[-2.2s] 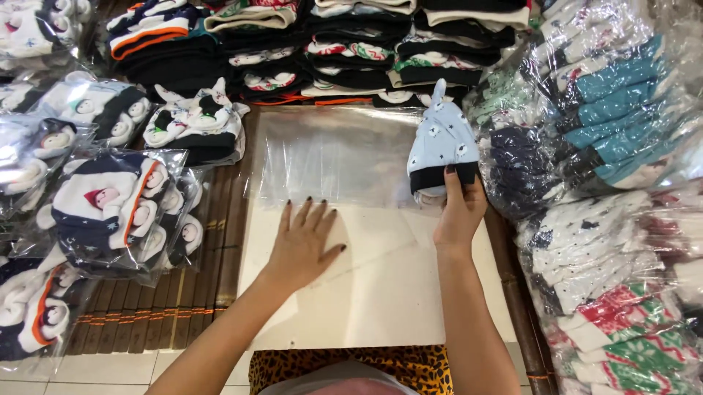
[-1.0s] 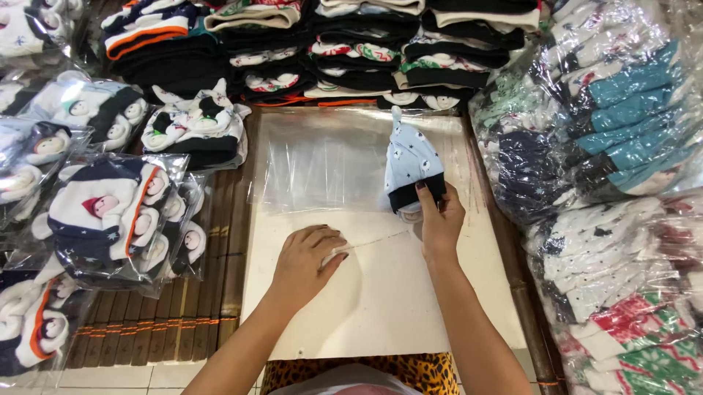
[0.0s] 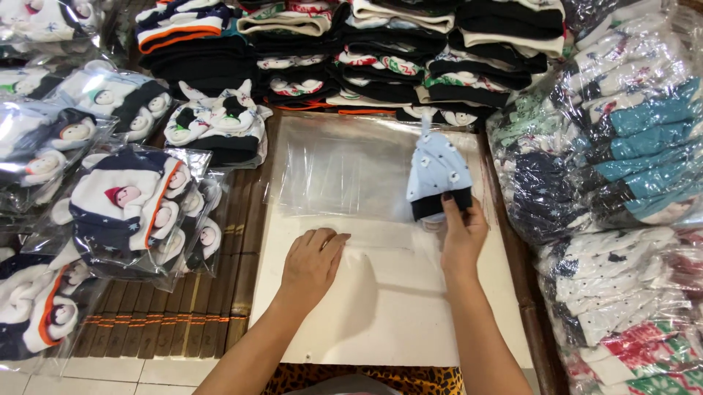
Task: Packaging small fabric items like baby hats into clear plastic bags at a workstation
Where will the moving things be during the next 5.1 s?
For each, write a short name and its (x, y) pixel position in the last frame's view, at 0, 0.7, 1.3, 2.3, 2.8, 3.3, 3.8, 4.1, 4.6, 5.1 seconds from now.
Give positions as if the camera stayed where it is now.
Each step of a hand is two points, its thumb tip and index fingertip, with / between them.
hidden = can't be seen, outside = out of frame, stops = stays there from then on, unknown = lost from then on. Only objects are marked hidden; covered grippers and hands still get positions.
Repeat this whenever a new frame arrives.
light blue baby hat set: (438, 176) (359, 284) (398, 283) (388, 249) (367, 253) (373, 251) (388, 259) stops
clear plastic bag: (368, 214) (368, 226) (374, 240) (386, 245) (378, 254) (376, 259) (391, 265) (390, 249) stops
left hand: (340, 248)/(347, 236) (336, 248)/(333, 214) (334, 256)/(350, 227) (396, 299)/(410, 271) (374, 291)/(393, 267) (354, 291)/(370, 269) (344, 299)/(361, 278) (352, 313)/(368, 293) (356, 308)/(359, 280) (353, 313)/(347, 271)
right hand: (442, 200)/(449, 195) (399, 314)/(391, 289) (428, 308)/(425, 288) (404, 295)/(411, 271) (383, 295)/(387, 271) (356, 311)/(376, 274) (365, 332)/(362, 294) (357, 328)/(358, 291) (375, 328)/(412, 286) (422, 353)/(424, 344)

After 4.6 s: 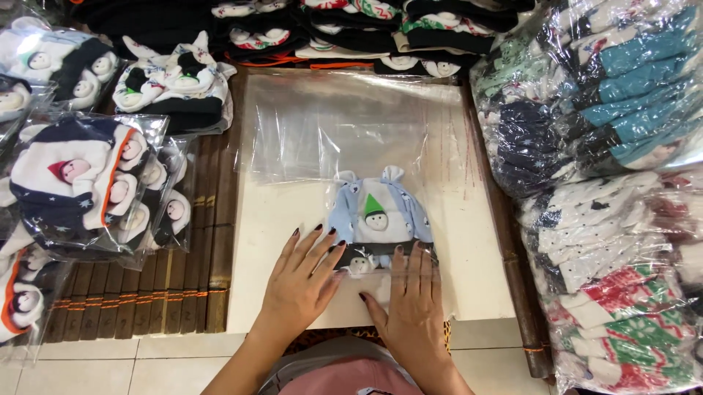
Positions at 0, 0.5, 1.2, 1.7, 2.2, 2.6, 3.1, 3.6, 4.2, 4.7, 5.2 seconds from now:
light blue baby hat set: (379, 219) (377, 220) (368, 209) (384, 148) (362, 184) (368, 151) (363, 187) (355, 185) (352, 185) (358, 182) (360, 187)
clear plastic bag: (379, 214) (377, 211) (369, 210) (384, 153) (364, 197) (369, 162) (369, 212) (361, 212) (359, 218) (361, 213) (367, 216)
left hand: (342, 274)/(343, 246) (339, 279)/(330, 237) (322, 259)/(325, 236) (310, 153)/(328, 127) (311, 243)/(324, 223) (310, 193)/(327, 176) (293, 235)/(312, 210) (356, 238)/(354, 185) (352, 207)/(353, 172) (357, 179)/(346, 149) (294, 220)/(293, 206)
right hand: (362, 293)/(399, 249) (409, 315)/(412, 306) (417, 265)/(419, 237) (460, 163)/(449, 144) (420, 232)/(417, 217) (447, 180)/(442, 175) (459, 250)/(458, 206) (361, 214)/(374, 171) (362, 205)/(373, 162) (361, 179)/(371, 146) (435, 206)/(437, 201)

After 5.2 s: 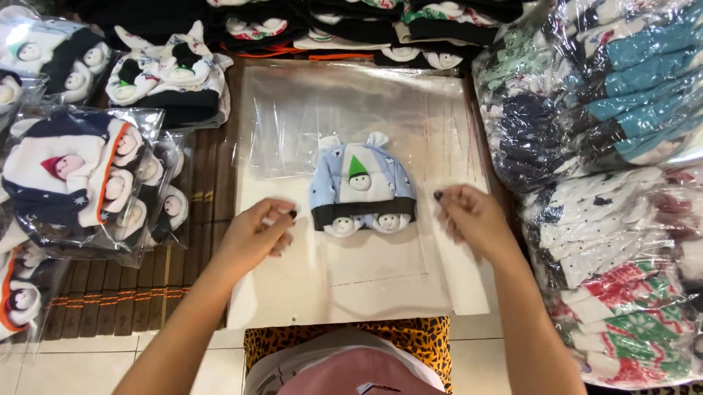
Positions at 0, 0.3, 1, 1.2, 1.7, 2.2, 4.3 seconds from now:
light blue baby hat set: (361, 184) (361, 186) (363, 178) (367, 175) (369, 182) (362, 220) hidden
clear plastic bag: (368, 213) (367, 212) (367, 201) (368, 193) (369, 184) (362, 220) hidden
left hand: (295, 217)/(293, 203) (305, 240)/(309, 232) (305, 223)/(308, 219) (304, 215)/(303, 200) (304, 222)/(311, 214) (301, 262)/(303, 238) outside
right hand: (437, 203)/(438, 198) (425, 228)/(423, 230) (434, 221)/(432, 216) (440, 212)/(437, 210) (441, 220)/(441, 215) (423, 242)/(422, 226) (415, 236)/(416, 222)

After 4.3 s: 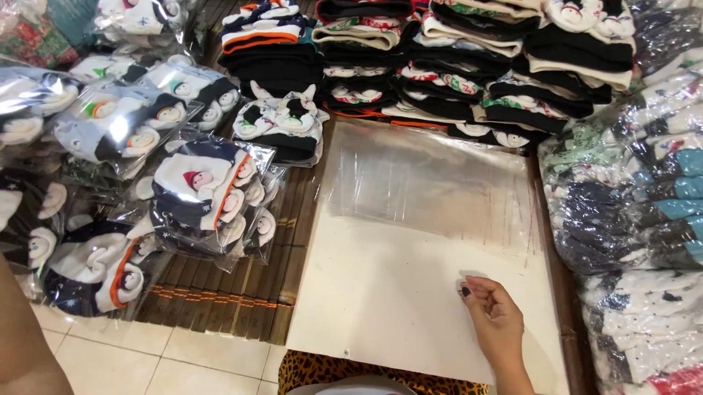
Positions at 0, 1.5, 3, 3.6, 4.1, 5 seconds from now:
clear plastic bag: hidden hidden (440, 199) (400, 283) (412, 283) (416, 276)
right hand: (465, 294)/(468, 280) (468, 294)/(465, 283) (454, 234)/(454, 231) (403, 269)/(407, 259) (421, 241)/(426, 217) (437, 237)/(448, 219)

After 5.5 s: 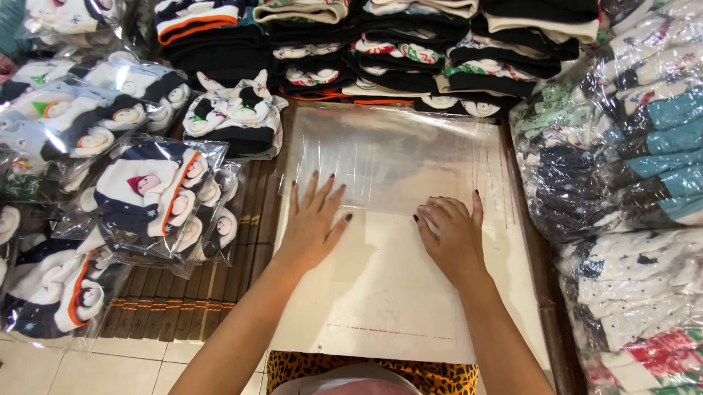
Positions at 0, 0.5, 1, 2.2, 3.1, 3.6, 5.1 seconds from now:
white baby hat with black brim: (233, 123) (233, 123) (248, 111) (211, 73) (413, 206) (397, 200) (392, 192)
white snowman baby bootie: (250, 106) (250, 106) (260, 105) (191, 49) (424, 206) (418, 197) (386, 216)
white snowman baby bootie: (204, 114) (204, 114) hidden hidden (392, 202) (374, 192) (360, 185)
left hand: (346, 220)/(343, 190) (247, 156)/(258, 112) (245, 119)/(243, 103) (186, 85)/(175, 53) (402, 225)/(398, 183) (361, 194)/(351, 196) (382, 210)/(380, 204)
right hand: (418, 220)/(420, 212) (417, 223)/(419, 216) (423, 225)/(421, 219) (415, 231)/(416, 217) (435, 212)/(438, 188) (436, 213)/(442, 189) (399, 239)/(393, 235)

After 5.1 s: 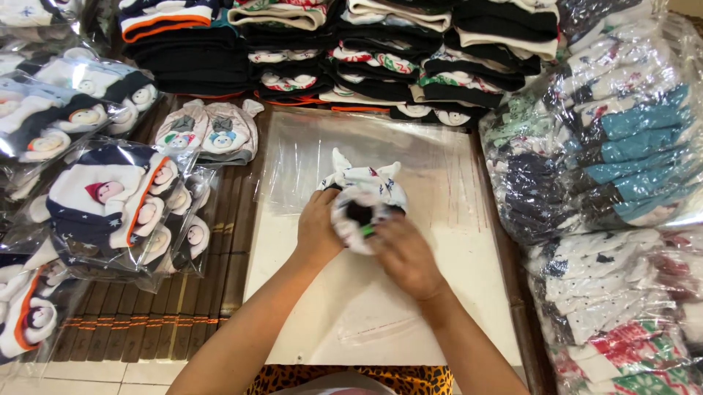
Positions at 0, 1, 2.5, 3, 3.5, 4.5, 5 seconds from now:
white snowman baby bootie: (360, 219) (379, 216) (393, 223) (392, 225) (395, 226) (400, 219) (400, 219)
white snowman baby bootie: (330, 192) (330, 192) (330, 192) (347, 198) (346, 202) (440, 201) (370, 221)
left hand: (355, 214)/(352, 207) (360, 219)/(360, 205) (366, 227)/(374, 212) (360, 226)/(358, 189) (340, 206)/(330, 189) (357, 229)/(352, 220) (347, 212)/(345, 210)
right hand: (372, 241)/(367, 238) (381, 226)/(379, 220) (402, 225)/(416, 225) (377, 227)/(396, 231) (383, 220)/(391, 214) (423, 202)/(437, 201) (354, 235)/(358, 224)

